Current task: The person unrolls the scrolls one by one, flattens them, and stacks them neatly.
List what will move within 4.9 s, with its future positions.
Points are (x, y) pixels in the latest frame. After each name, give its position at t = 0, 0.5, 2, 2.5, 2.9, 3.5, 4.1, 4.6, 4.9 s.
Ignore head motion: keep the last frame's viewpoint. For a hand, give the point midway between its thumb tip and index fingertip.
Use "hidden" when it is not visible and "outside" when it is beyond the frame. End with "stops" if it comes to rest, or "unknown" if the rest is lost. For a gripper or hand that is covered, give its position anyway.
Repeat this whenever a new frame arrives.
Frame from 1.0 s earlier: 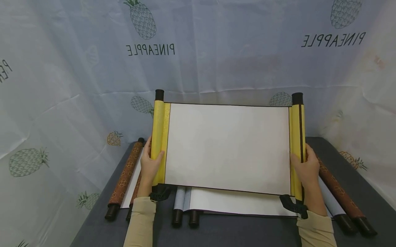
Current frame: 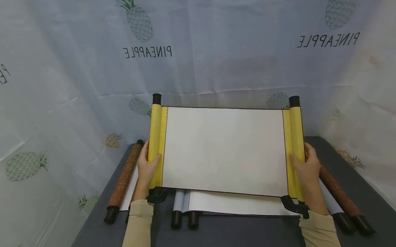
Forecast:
yellow scroll with white paper: (225, 151) (228, 154) (228, 174) stops
left hand: (152, 147) (156, 150) (161, 171) (162, 174) (163, 174) (164, 176) (157, 174) (136, 169) (121, 171)
right hand: (302, 148) (306, 145) (294, 164) (294, 166) (295, 168) (295, 168) (283, 166) (239, 170) (206, 182)

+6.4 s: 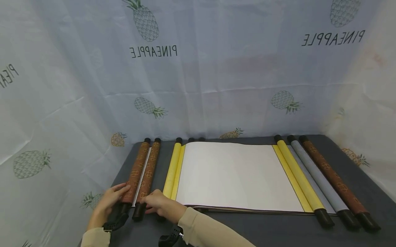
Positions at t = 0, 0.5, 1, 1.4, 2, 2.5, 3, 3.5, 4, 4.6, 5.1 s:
brown patterned scroll: (144, 173) (145, 171) (149, 167) (152, 159) (168, 142) (190, 131) (212, 126) (220, 126) (221, 126) (223, 128) (226, 128)
left hand: (125, 186) (132, 186) (141, 185) (153, 177) (171, 163) (191, 153) (210, 148) (218, 150) (219, 153) (216, 149) (214, 149)
right hand: (139, 204) (139, 203) (152, 194) (165, 189) (188, 180) (205, 170) (220, 163) (223, 161) (226, 159) (233, 157) (238, 155)

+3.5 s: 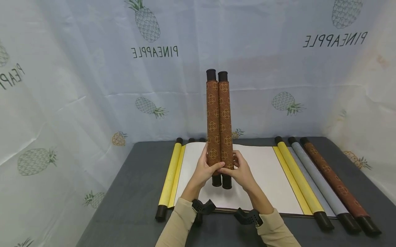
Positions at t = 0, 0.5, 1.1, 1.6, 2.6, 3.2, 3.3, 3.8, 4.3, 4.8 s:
brown patterned scroll: (220, 127) (221, 127) (223, 129) stops
left hand: (217, 150) (218, 154) (216, 150) (213, 150) (213, 152) (214, 151) (214, 151) (209, 149) (205, 149) (209, 151)
right hand: (223, 161) (226, 159) (233, 158) (238, 156) (234, 157) (237, 154) (238, 153) (241, 153) stops

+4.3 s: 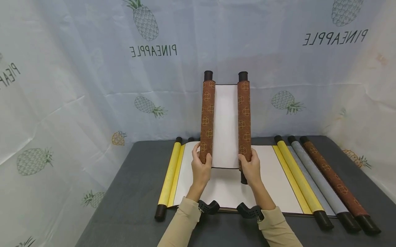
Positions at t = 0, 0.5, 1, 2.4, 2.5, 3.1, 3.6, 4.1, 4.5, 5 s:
left hand: (205, 149) (208, 151) (209, 151) (201, 149) (202, 148) (201, 149) (202, 149) (202, 150) (199, 149) (196, 148)
right hand: (244, 152) (242, 152) (246, 152) (247, 150) (247, 150) (251, 151) (256, 151) stops

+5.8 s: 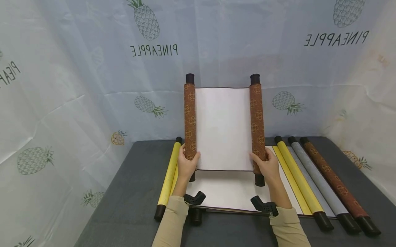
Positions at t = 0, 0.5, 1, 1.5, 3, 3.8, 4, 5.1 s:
left hand: (193, 148) (194, 149) (192, 149) (188, 148) (187, 148) (187, 148) (188, 149) (181, 149)
right hand: (257, 150) (262, 148) (264, 150) (261, 151) (267, 152) (268, 150) (267, 152) (273, 152)

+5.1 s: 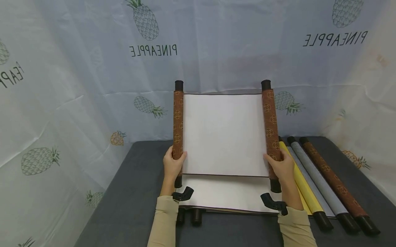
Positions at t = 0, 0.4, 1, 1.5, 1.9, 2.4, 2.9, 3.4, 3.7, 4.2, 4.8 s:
left hand: (181, 149) (179, 149) (174, 149) (180, 152) (177, 152) (174, 151) (172, 153) (168, 150) stops
right hand: (273, 152) (274, 153) (276, 152) (271, 154) (277, 153) (279, 154) (283, 154) stops

